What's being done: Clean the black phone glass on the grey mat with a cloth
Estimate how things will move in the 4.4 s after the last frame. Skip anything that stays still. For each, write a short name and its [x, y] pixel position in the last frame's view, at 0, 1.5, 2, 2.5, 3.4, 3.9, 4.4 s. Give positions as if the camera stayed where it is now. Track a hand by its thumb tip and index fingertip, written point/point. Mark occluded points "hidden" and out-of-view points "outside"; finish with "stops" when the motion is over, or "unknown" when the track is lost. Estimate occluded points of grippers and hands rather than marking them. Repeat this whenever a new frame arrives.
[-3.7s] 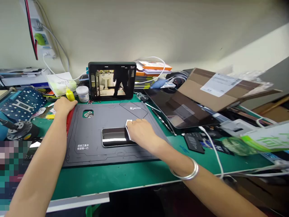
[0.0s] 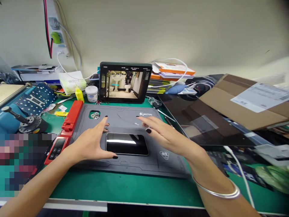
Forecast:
clear phone glass sheet: [126, 121] [125, 143] [126, 143] stops
left hand: [113, 155]/[109, 118] [111, 153]/[113, 136] stops
right hand: [146, 130]/[136, 119] [135, 153]/[132, 140] [135, 153]/[132, 139] [135, 154]/[131, 139] [143, 154]/[137, 140] stops

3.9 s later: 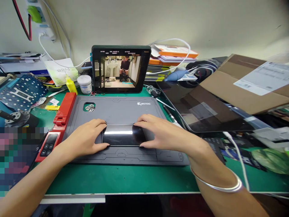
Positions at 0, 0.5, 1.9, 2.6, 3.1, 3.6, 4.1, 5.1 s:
white cleaning cloth: [177, 125] [177, 125] [177, 125] [177, 125] [169, 126] [158, 99] [121, 134] [111, 141]
clear phone glass sheet: [123, 134] [123, 135] [123, 135] [123, 134] [108, 136] stops
left hand: [106, 144]/[106, 128] [106, 143]/[107, 128] [106, 143]/[107, 128] [106, 144]/[107, 128] [106, 143]/[106, 127] [106, 144]/[106, 127] [105, 146]/[107, 127] [104, 150]/[106, 125]
right hand: [141, 144]/[134, 130] [141, 143]/[133, 130] [141, 144]/[134, 131] [141, 145]/[133, 131] [164, 133]/[159, 124] [164, 107]/[161, 108] [129, 146]/[124, 141] [120, 161]/[118, 144]

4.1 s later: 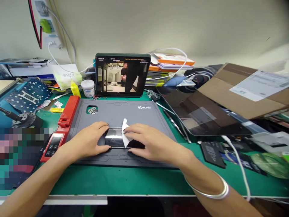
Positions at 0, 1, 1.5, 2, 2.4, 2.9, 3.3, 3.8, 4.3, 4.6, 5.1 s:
white cleaning cloth: [126, 134] [118, 139] [118, 138] [115, 137] [117, 142] [128, 139] [127, 140] [110, 139] [109, 140] [111, 136] [136, 139]
right hand: [131, 148]/[127, 143] [122, 162]/[120, 146] [122, 160]/[118, 145] [121, 160]/[115, 144] [121, 164]/[117, 148] [127, 153]/[128, 144] [127, 154]/[126, 145] [117, 173]/[108, 148] [114, 177]/[107, 147] [114, 173]/[110, 143] [134, 153]/[136, 147]

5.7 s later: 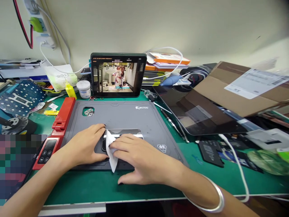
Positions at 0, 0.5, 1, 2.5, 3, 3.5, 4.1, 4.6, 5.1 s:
white cleaning cloth: [112, 150] [124, 150] [137, 150] [143, 151] [141, 142] [126, 137] [110, 134] [113, 144] [119, 144]

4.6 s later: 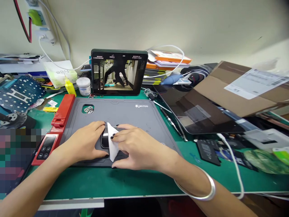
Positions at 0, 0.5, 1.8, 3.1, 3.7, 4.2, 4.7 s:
white cleaning cloth: [112, 142] [118, 142] [133, 134] [159, 112] stops
clear phone glass sheet: [105, 138] [105, 138] [105, 138] [105, 138] [122, 136] [122, 135] [122, 133]
left hand: [105, 151]/[107, 128] [105, 153]/[108, 129] [106, 147]/[105, 127] [110, 145]/[108, 129] stops
right hand: [114, 165]/[124, 156] [122, 166]/[122, 153] [134, 138]/[132, 143] [138, 136]/[137, 130] [132, 126]/[138, 126] [132, 123]/[138, 126] [134, 130]/[136, 125]

